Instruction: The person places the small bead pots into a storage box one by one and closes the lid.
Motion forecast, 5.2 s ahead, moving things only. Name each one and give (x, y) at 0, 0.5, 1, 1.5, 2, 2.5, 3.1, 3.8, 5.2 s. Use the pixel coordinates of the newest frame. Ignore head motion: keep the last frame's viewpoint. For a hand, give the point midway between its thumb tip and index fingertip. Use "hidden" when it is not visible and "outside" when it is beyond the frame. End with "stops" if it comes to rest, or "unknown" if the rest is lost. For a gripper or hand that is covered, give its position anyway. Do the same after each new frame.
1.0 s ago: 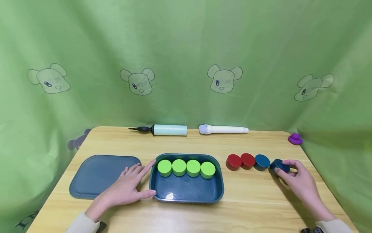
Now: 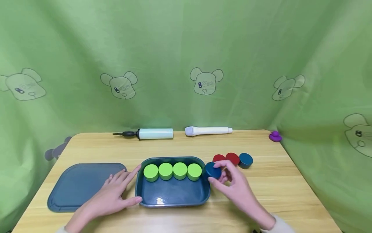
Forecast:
blue bead pot: (212, 172) (180, 183) (159, 189) (151, 190) (148, 187) stops
blue bead pot: (245, 161) (245, 161) (245, 161) (245, 161) (245, 161) (245, 161) (245, 161) (245, 160) (236, 164)
right hand: (220, 172) (187, 184) (167, 190) (162, 192) (161, 190) (186, 175) (247, 156) (251, 159) (244, 162)

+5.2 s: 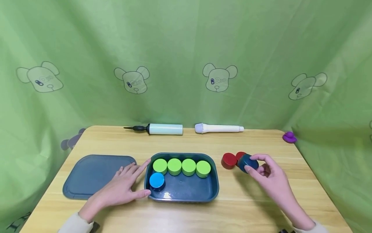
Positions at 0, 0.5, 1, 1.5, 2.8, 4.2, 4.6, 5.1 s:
blue bead pot: (248, 164) (226, 169) (205, 173) (187, 179) (172, 181) stops
right hand: (256, 162) (234, 168) (213, 172) (193, 179) (187, 179) (249, 154) (250, 157) (248, 159)

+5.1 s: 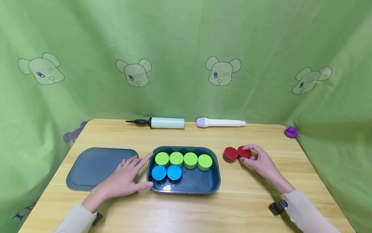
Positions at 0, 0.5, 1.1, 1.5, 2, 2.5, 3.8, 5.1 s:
red bead pot: (244, 153) (246, 153) (248, 152) (231, 157) (210, 166) (196, 175) (190, 174) (190, 174)
right hand: (249, 153) (253, 153) (255, 150) (238, 158) (218, 167) (203, 175) (226, 159) (242, 152)

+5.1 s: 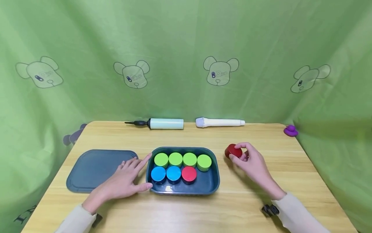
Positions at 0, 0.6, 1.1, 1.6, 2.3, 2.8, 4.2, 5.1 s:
red bead pot: (233, 152) (221, 163) (209, 172) (206, 175) (205, 176) stops
right hand: (241, 152) (230, 163) (216, 172) (214, 177) (212, 179) (213, 173) (218, 167) (218, 167)

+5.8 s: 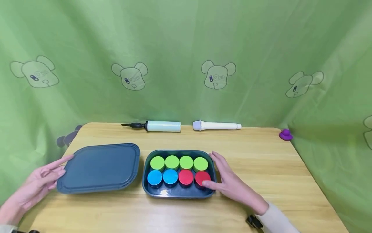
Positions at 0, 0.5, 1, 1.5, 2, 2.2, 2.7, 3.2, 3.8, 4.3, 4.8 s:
dark blue storage box lid: (100, 168) (116, 168) (136, 166) (150, 162) (161, 162) (166, 161) (178, 159) (180, 155) (182, 150) (182, 165) (179, 168)
left hand: (79, 163) (95, 161) (115, 156) (127, 153) (137, 153) (142, 155) (151, 153) (154, 157) (153, 154) (154, 157) (160, 162)
right hand: (214, 165) (209, 159) (200, 155) (197, 156) (205, 157) (209, 157) (221, 154) (225, 153) (229, 153) (229, 160) (217, 164)

